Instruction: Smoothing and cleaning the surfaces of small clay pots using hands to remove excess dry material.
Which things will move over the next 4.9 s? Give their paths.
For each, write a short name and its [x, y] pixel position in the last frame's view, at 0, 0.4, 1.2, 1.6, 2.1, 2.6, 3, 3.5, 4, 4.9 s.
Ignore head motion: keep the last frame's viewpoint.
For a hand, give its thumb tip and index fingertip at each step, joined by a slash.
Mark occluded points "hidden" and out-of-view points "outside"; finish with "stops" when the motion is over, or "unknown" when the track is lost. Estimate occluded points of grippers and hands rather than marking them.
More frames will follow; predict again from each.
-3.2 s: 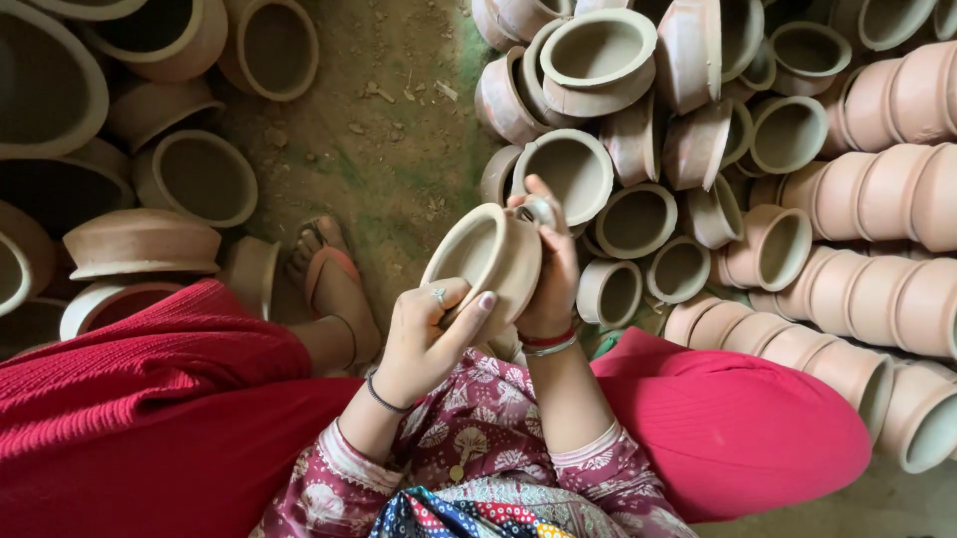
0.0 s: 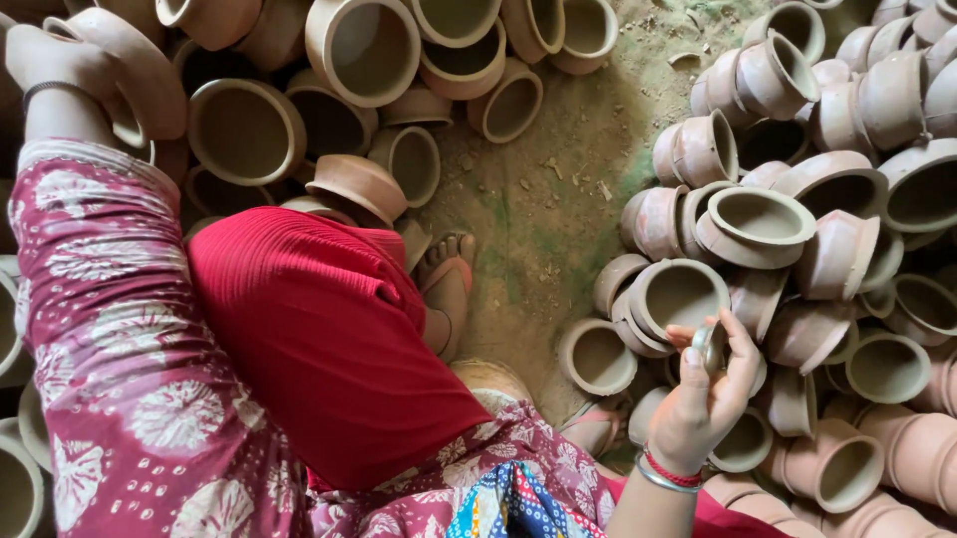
small clay pot: [679, 302] [679, 302] [679, 302] [679, 302] [679, 302] [685, 313] [664, 318] [610, 322] [644, 340] [645, 328]
metal ring scraper: [706, 347] [704, 347] [686, 345] [680, 345] [646, 336] [670, 336] [669, 337] [702, 337] [748, 364] [740, 354]
right hand: [690, 353]/[722, 314] [700, 353]/[728, 320] [704, 359]/[734, 335] [670, 332]/[697, 335] [630, 329]/[662, 321] [660, 331]/[689, 321] [658, 333]/[692, 321] [689, 322]/[708, 311] [729, 342]/[757, 344] [721, 334]/[742, 335]

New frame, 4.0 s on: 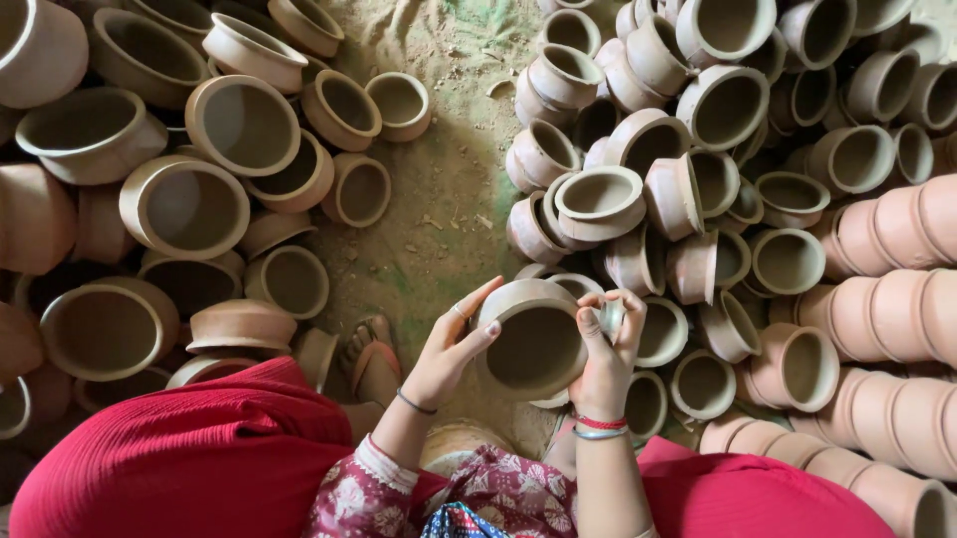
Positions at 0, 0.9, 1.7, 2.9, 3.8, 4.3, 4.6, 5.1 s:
small clay pot: [529, 339] [525, 329] [521, 320] [492, 385] [506, 373] [500, 372] [503, 374] [515, 322]
metal ring scraper: [610, 320] [600, 314] [591, 320] [530, 349] [562, 340] [553, 349] [548, 349] [585, 317]
left hand: [497, 330]/[500, 281] [484, 312]/[490, 274] [459, 291]/[483, 278] [472, 362]/[475, 272] [482, 346]/[514, 323] [510, 329]/[501, 328] [506, 322]/[496, 323] [491, 318]/[482, 266]
right hand: [585, 310]/[610, 298] [576, 306]/[595, 297] [573, 310]/[581, 290] [512, 354]/[500, 316] [542, 339]/[545, 317] [540, 354]/[542, 324] [540, 349]/[538, 323] [553, 321]/[572, 296]

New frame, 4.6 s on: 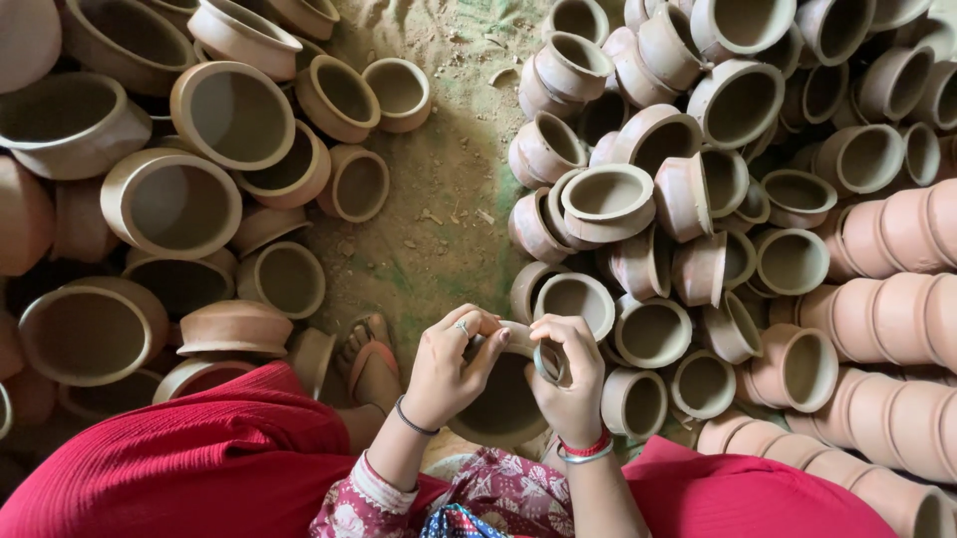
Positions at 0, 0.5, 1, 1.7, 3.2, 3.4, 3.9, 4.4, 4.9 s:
small clay pot: [499, 386] [513, 330] [508, 346] [504, 345] [502, 335] [502, 333] [503, 331] [502, 355] [503, 336]
metal ring scraper: [547, 362] [586, 327] [568, 319] [574, 321] [563, 304] [560, 305] [584, 317] [553, 328] [569, 315]
left hand: [503, 334]/[493, 334] [488, 329]/[479, 274] [457, 345]/[489, 288] [454, 350]/[483, 290] [456, 350]/[470, 283] [456, 349]/[469, 283] [456, 350]/[463, 280] [458, 351]/[503, 300] [455, 334]/[464, 260]
right hand: [538, 360]/[537, 334] [553, 331]/[573, 305] [564, 320]/[550, 284] [579, 328]/[577, 314] [578, 313]/[556, 277] [575, 314]/[553, 278] [606, 320]/[583, 297] [556, 323]/[547, 315] [603, 323]/[569, 292]

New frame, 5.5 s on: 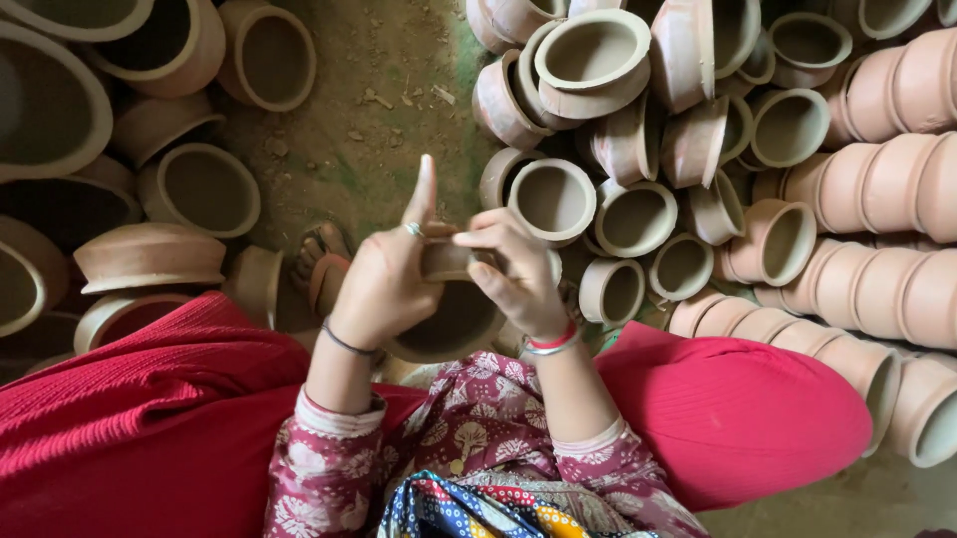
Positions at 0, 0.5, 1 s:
small clay pot: [446, 299] [475, 240] [458, 280]
metal ring scraper: [486, 260] [556, 240] [503, 249]
left hand: [433, 275]/[422, 157] [440, 277]/[408, 207] [419, 288]/[430, 229]
right hand: [456, 277]/[458, 253] [531, 244]/[560, 208] [495, 248]/[480, 227]

